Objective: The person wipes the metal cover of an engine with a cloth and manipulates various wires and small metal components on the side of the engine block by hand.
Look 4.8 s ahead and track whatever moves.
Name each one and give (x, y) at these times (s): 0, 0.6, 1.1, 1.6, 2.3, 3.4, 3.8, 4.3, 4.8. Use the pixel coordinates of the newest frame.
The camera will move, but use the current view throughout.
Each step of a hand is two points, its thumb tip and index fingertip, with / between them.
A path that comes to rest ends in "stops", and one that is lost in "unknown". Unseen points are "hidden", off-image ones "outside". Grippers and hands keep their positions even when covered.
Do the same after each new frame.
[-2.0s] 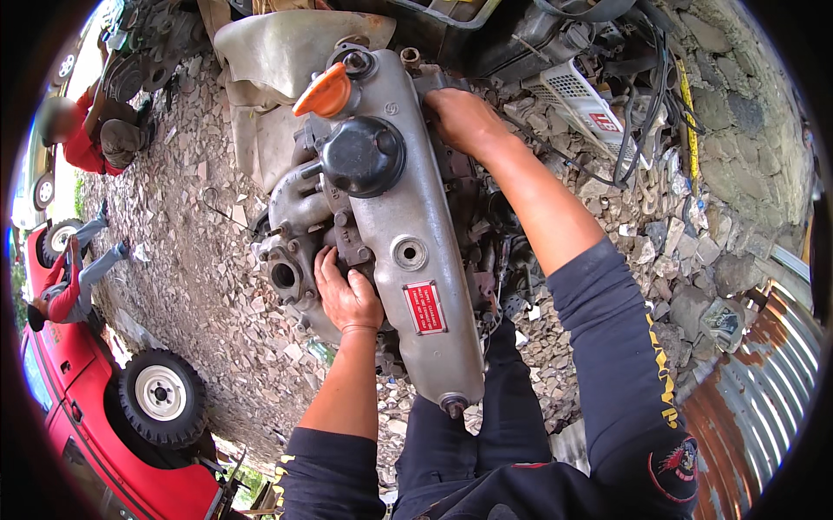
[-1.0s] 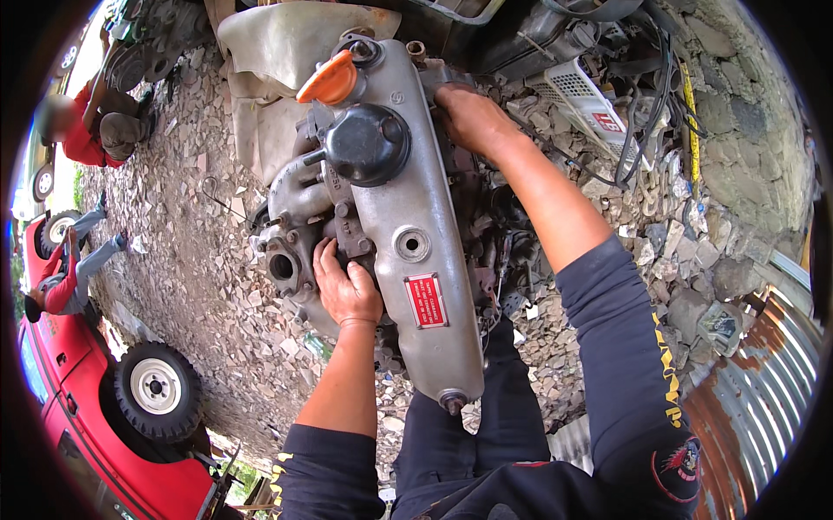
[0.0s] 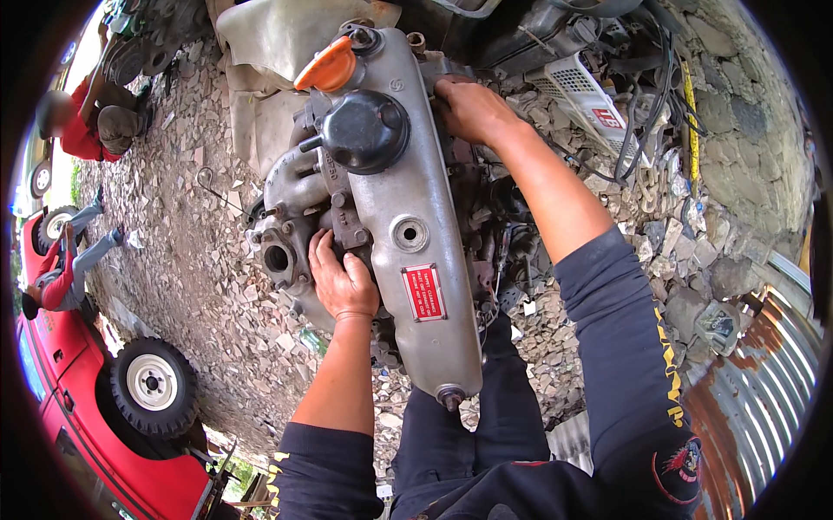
metal socket wrench: hidden hidden hidden (495, 225) (596, 200) (440, 90) (444, 95) stops
right hand: (437, 99)/(441, 95) (575, 150)/(572, 151) (498, 227)/(519, 206) (492, 236)/(497, 238) (606, 194)/(597, 193) (431, 91)/(442, 87) (448, 105)/(443, 84) (456, 102)/(443, 83) (447, 105)/(446, 85)

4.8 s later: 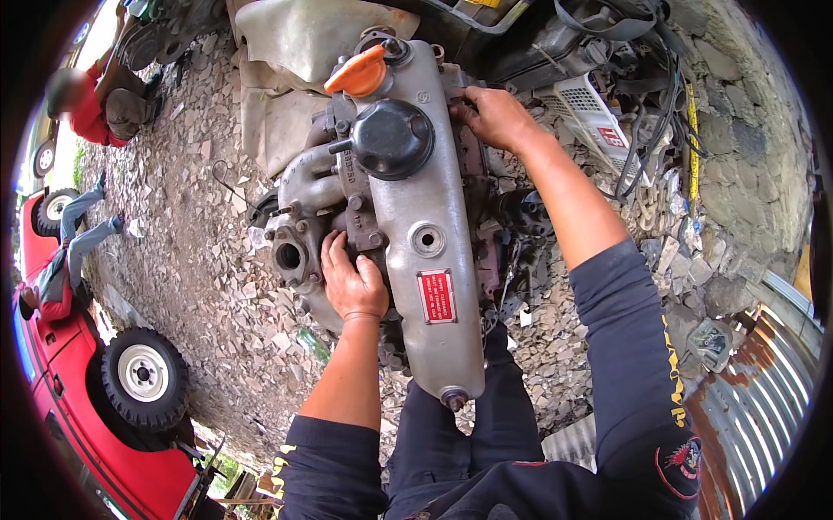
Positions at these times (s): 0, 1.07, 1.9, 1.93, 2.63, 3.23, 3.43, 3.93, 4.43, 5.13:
metal socket wrench: (459, 110) (456, 106) (460, 107) (457, 105) (461, 108) (461, 107) (456, 105) (460, 108) (460, 104) (521, 245)
left hand: (361, 258)/(341, 235) (361, 251)/(345, 212) stops
right hand: (460, 118)/(460, 98) (456, 105)/(460, 95) (458, 111)/(460, 98) (459, 113)/(461, 100) (454, 111)/(457, 94) (456, 109)/(458, 94) (457, 107)/(462, 95) (458, 113)/(462, 101) (460, 115)/(459, 101) (509, 250)/(526, 246)

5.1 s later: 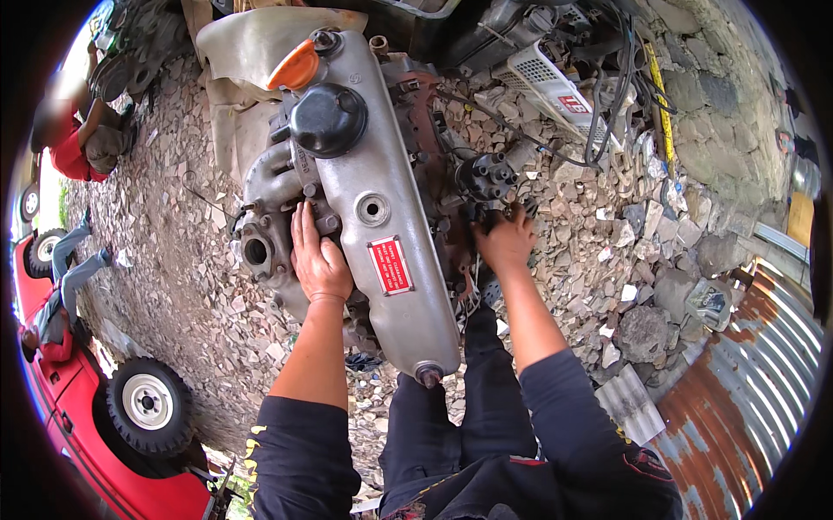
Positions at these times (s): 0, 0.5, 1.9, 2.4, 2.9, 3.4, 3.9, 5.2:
metal socket wrench: (492, 220) (558, 179) (425, 91) (414, 92) (412, 87) (410, 86) (413, 85) (549, 122)
right hand: (480, 226)/(497, 221) (548, 184)/(557, 171) (431, 106)/(420, 79) (420, 98)/(414, 82) (416, 87)/(415, 77) (417, 85)/(415, 77) (419, 84)/(420, 78) (552, 132)/(558, 117)

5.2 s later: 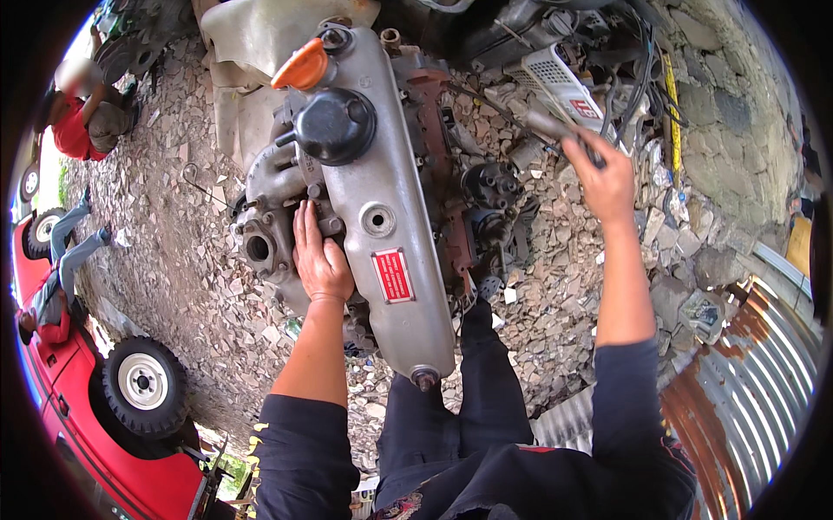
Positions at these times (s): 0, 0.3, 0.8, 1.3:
metal socket wrench: (562, 134) (508, 249) (478, 250) (537, 300)
left hand: (327, 241)/(309, 202) (327, 234)/(310, 194) (327, 219)/(308, 184) (305, 325)/(303, 309)
right hand: (564, 144)/(571, 128) (512, 257)/(517, 248) (481, 256)/(487, 249) (546, 323)/(540, 327)

